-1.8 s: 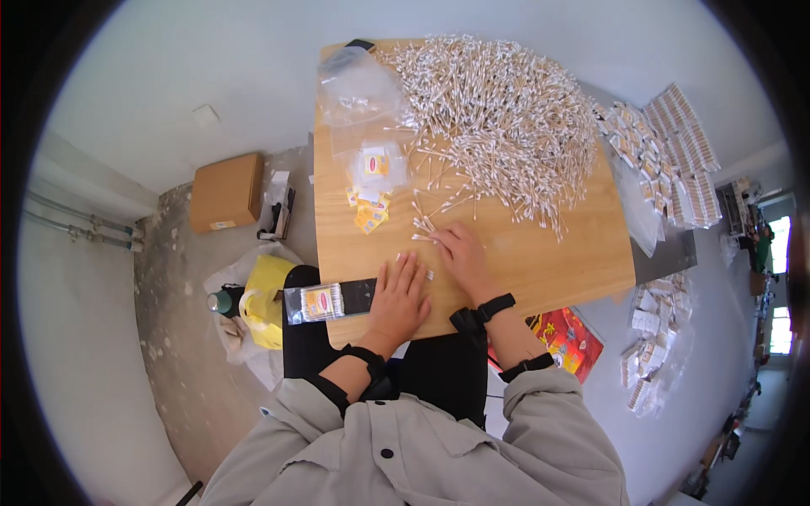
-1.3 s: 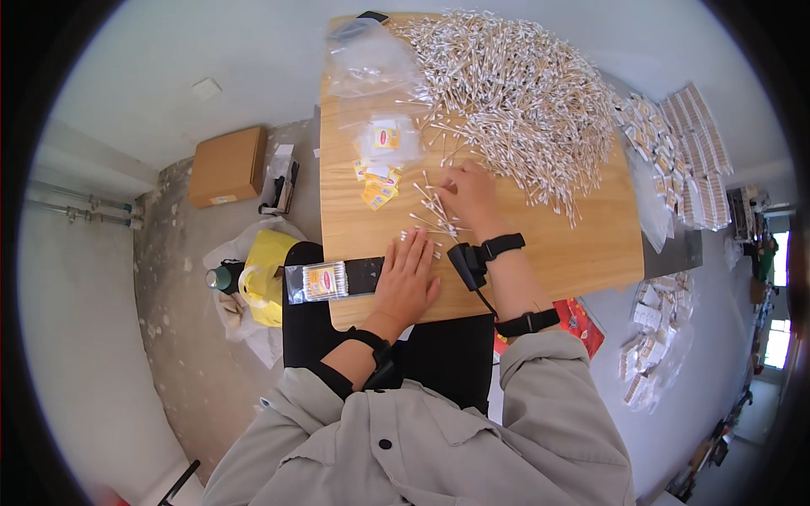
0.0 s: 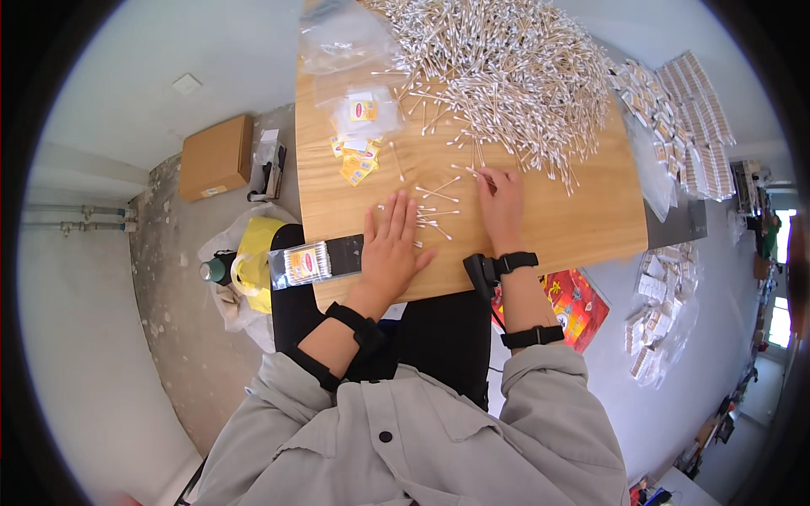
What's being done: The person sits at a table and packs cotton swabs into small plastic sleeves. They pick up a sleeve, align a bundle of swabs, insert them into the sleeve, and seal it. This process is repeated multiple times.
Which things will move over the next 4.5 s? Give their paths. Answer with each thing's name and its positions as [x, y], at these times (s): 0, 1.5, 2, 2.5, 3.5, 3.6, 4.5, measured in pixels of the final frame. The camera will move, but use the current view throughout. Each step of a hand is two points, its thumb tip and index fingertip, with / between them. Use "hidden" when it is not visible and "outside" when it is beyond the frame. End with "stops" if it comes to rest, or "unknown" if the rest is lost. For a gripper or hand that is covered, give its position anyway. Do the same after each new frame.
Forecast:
bundle of cotton swabs: [425, 215] [425, 224] [432, 234] [429, 236] [429, 246] [429, 245] [415, 246]
left hand: [431, 250]/[409, 201] [436, 267]/[420, 205] [448, 279]/[427, 221] [437, 296]/[425, 233] [433, 272]/[420, 225] [434, 270]/[420, 224] [429, 283]/[400, 226]
right hand: [478, 181]/[481, 171] [455, 235]/[459, 224] [444, 208]/[446, 206] [446, 215]/[440, 207] [461, 252]/[461, 243] [472, 241]/[469, 230] [448, 227]/[439, 206]

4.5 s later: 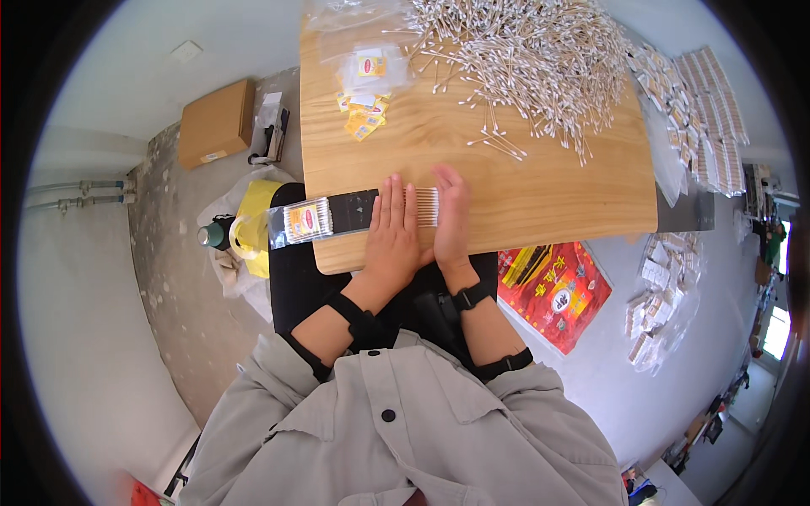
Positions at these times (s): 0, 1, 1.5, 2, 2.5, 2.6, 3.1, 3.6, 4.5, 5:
clear plastic sleeve with yellow label: [302, 221] [302, 221] [302, 221] [302, 221] [302, 221] [302, 221] [302, 221] [302, 221] [330, 218] [326, 220]
bundle of cotton swabs: [421, 206] [382, 206] [381, 206] [379, 208] [380, 208] [379, 208] [373, 207] [367, 210] [365, 211] [345, 214]
left hand: [435, 246]/[407, 185] [403, 245]/[363, 187] unknown
right hand: [458, 188]/[448, 167] [412, 178]/[401, 160] [391, 179]/[394, 170] [404, 167]/[404, 151] [401, 174]/[404, 155] [401, 176]/[404, 151] [387, 176]/[385, 152] [386, 173]/[383, 151] [384, 174]/[380, 151] [363, 178]/[359, 155]

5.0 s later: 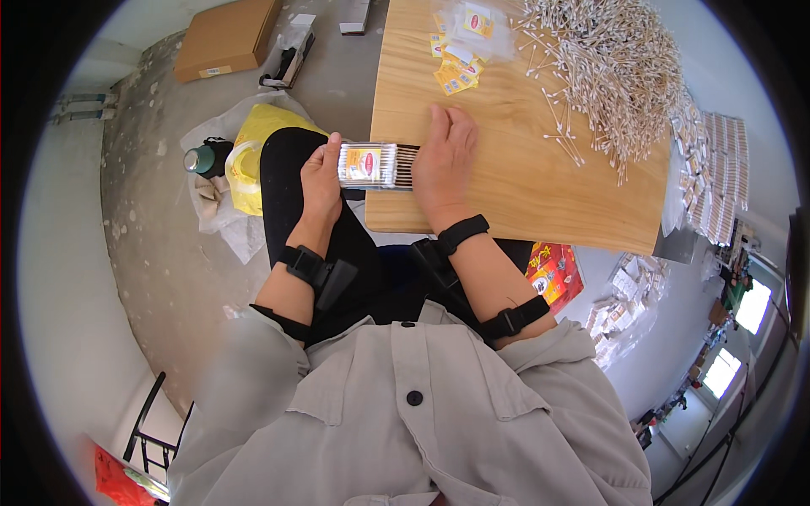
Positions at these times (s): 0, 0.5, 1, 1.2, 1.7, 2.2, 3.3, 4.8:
left hand: [333, 135]/[347, 148] [334, 133]/[344, 152] [333, 133]/[348, 149] [338, 135]/[348, 155] [337, 136]/[347, 157] [331, 140]/[343, 155] [314, 131]/[332, 141] [254, 157]/[263, 174]
right hand: [433, 132]/[436, 107] [421, 130]/[422, 103] [443, 145]/[442, 125] [420, 144]/[425, 121] [446, 136]/[430, 115] [400, 134]/[395, 116] [432, 131]/[400, 111] [563, 153]/[587, 148]

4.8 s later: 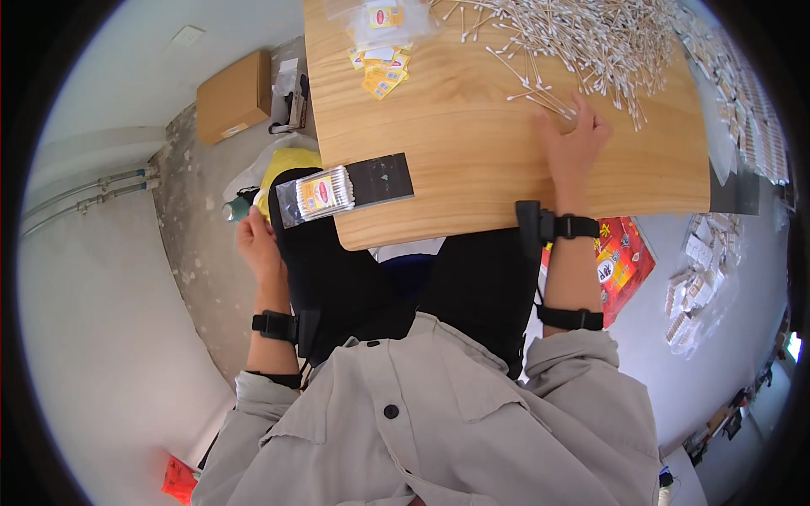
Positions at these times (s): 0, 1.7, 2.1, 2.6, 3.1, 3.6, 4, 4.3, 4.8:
bundle of cotton swabs: [547, 100] [470, 165] [470, 161] [470, 158] [469, 162] [469, 162] [469, 162] [469, 161] [467, 154]
left hand: [252, 207]/[264, 218] [460, 186]/[458, 151] unknown
right hand: [550, 111]/[574, 96] [489, 131]/[497, 122] [518, 81]/[526, 74] [499, 95]/[499, 85] [508, 69]/[515, 62] [492, 119]/[489, 104] [496, 99]/[499, 88] [478, 122]/[481, 112] [492, 120]/[497, 116]

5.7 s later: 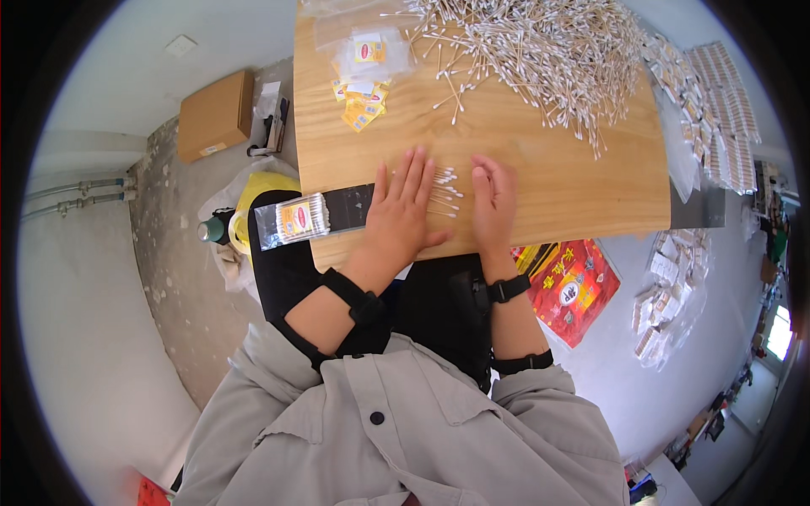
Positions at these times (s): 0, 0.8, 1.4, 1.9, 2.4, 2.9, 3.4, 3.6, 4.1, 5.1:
bundle of cotton swabs: [438, 191] [436, 197] [436, 196] [436, 202] [429, 196] [425, 194] [406, 207] [408, 205] [405, 205] [400, 203]
left hand: [449, 233]/[429, 161] [442, 253]/[426, 178] unknown
right hand: [481, 170]/[474, 161] [457, 202]/[464, 185] [451, 211]/[456, 201] [463, 193]/[471, 176] [472, 180]/[464, 156] [480, 179]/[465, 153] [423, 176]/[426, 155] [447, 129]/[461, 116] [456, 116]/[464, 115] [419, 173]/[407, 157]

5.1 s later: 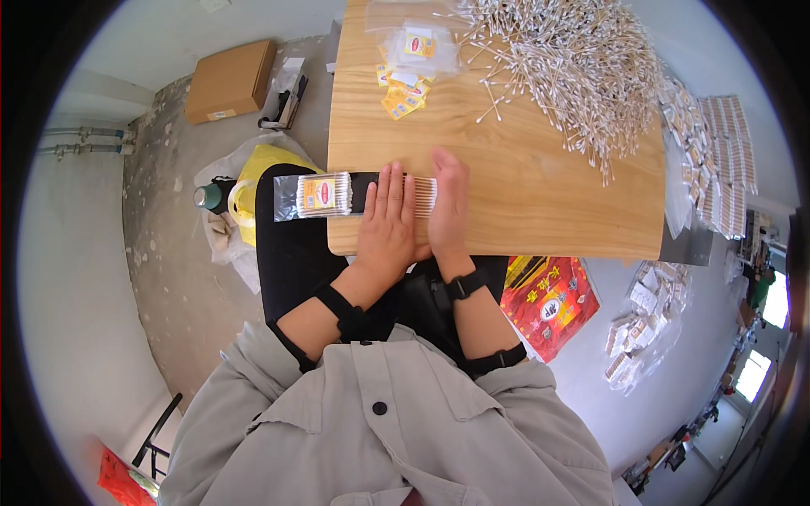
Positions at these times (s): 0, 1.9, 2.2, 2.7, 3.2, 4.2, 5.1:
clear plastic sleeve with yellow label: [314, 195] [314, 195] [324, 192] [332, 193] [332, 193] [331, 191] [338, 190]
bundle of cotton swabs: [421, 196] [389, 192] [384, 190] [384, 192] [367, 192] [373, 191] [378, 189]
left hand: [432, 242]/[408, 176] [387, 225]/[380, 175] [298, 175]/[270, 162] [304, 173]/[320, 180] stops
right hand: [448, 170]/[436, 154] [411, 155]/[412, 133] [411, 154]/[412, 133] [413, 156]/[412, 136] [393, 156]/[394, 134] [408, 166]/[409, 148] [422, 159]/[421, 145]

